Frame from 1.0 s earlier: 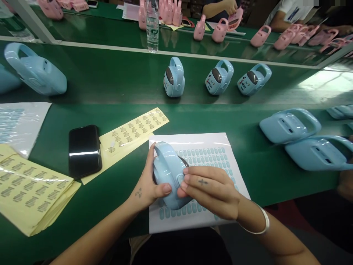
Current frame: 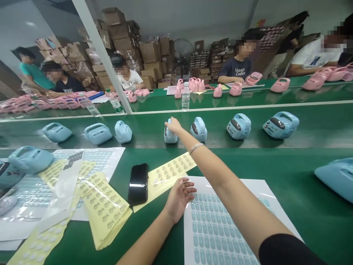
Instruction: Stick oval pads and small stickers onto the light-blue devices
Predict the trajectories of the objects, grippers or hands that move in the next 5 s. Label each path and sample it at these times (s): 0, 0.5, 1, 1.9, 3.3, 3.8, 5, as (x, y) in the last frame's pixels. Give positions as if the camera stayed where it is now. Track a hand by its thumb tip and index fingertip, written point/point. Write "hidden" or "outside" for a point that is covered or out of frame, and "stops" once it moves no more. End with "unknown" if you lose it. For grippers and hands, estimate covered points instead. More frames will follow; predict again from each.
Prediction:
light-blue Mickey speaker with handle: (167, 157) (157, 133) stops
light-blue Mickey speaker with handle: (199, 130) (201, 144) (138, 162) (139, 160) (140, 161) (132, 156) (195, 211)
left hand: (184, 177)/(187, 180) (184, 179)/(176, 169) (124, 173)/(140, 160) (128, 164)/(139, 160) (126, 166)/(139, 160) (120, 169)/(127, 159) (187, 205)/(193, 193)

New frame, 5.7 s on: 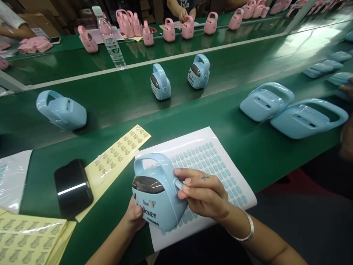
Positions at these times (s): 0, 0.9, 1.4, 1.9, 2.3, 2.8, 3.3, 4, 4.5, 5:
light-blue Mickey speaker with handle: (159, 194) hidden hidden (166, 202) (166, 203) (117, 160) (72, 120) (95, 110) stops
light-blue Mickey speaker with handle: (161, 83) (161, 83) (161, 83) (161, 83) (161, 83) (161, 83) (161, 83) (136, 97) (149, 182) (155, 176)
right hand: (182, 191)/(181, 192) (189, 168)/(163, 162) (226, 221)/(219, 207) (193, 222)/(196, 221) (174, 210)/(174, 219) (153, 169)/(132, 161) (51, 106)/(59, 99) (138, 90)/(136, 82) (166, 160)/(165, 155) (230, 208)/(227, 206)

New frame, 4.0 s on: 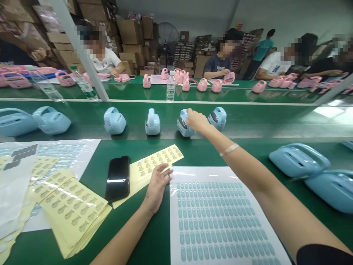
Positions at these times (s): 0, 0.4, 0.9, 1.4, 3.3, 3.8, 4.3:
light-blue Mickey speaker with handle: (186, 124) (173, 191) (171, 188) (181, 213) (141, 195) (163, 208) (190, 223)
left hand: (169, 173)/(165, 164) (171, 194)/(174, 174) (178, 188)/(177, 173) (178, 211)/(190, 191) (168, 176)/(173, 175) unknown
right hand: (190, 120)/(189, 115) (210, 176)/(206, 173) (261, 259)/(258, 256) (230, 207)/(232, 209) (266, 264)/(262, 251) (270, 250)/(263, 238) unknown

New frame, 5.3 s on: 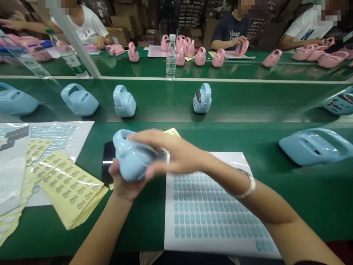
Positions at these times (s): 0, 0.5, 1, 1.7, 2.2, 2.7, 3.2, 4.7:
light-blue Mickey speaker with handle: (134, 156) (72, 152) (78, 151) (97, 152) (97, 151) (71, 153) (81, 150) (153, 103)
light-blue Mickey speaker with handle: (202, 99) (202, 99) (202, 99) (202, 99) (202, 99) (202, 99) (202, 99) (181, 134)
left hand: (107, 160)/(132, 140) (22, 163)/(63, 137) (28, 161)/(67, 134) (65, 161)/(94, 136) (65, 162)/(95, 138) (35, 168)/(79, 137) (48, 161)/(88, 135) (156, 165)/(152, 141)
right hand: (142, 161)/(132, 144) (137, 147)/(136, 149) (131, 154)/(135, 154) (110, 147)/(115, 148) (115, 147)/(118, 152) (133, 150)/(135, 151) (135, 153)/(133, 151) (181, 120)/(175, 120)

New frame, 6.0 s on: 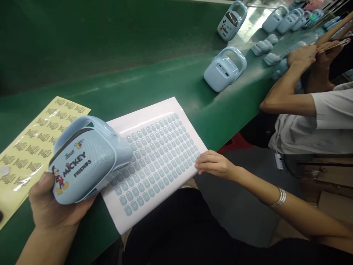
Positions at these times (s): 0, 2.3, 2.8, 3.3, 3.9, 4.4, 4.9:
left hand: (51, 163)/(58, 140) outside/(72, 191) unknown
right hand: (197, 170)/(195, 168) (90, 191)/(66, 200) unknown

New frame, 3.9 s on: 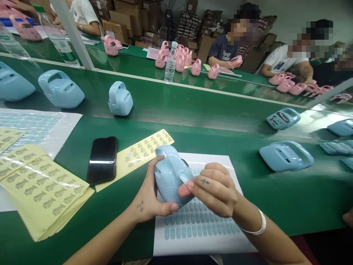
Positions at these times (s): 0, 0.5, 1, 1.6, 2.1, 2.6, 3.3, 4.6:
light-blue Mickey speaker with handle: (173, 177) (171, 174) (168, 172) (158, 169) (74, 140) (91, 139) (101, 143) (90, 142)
left hand: (176, 207)/(164, 158) (174, 201)/(160, 156) (173, 197)/(157, 156) (146, 195)/(152, 149) (24, 150)/(76, 127) (66, 144)/(93, 130) (65, 149)/(105, 129) (41, 151)/(90, 128)
right hand: (184, 185)/(189, 190) (179, 177)/(189, 185) (174, 175)/(187, 186) (207, 158)/(185, 142) (129, 157)/(130, 157) (130, 167)/(134, 164) (111, 151)/(123, 148) (130, 162)/(135, 163)

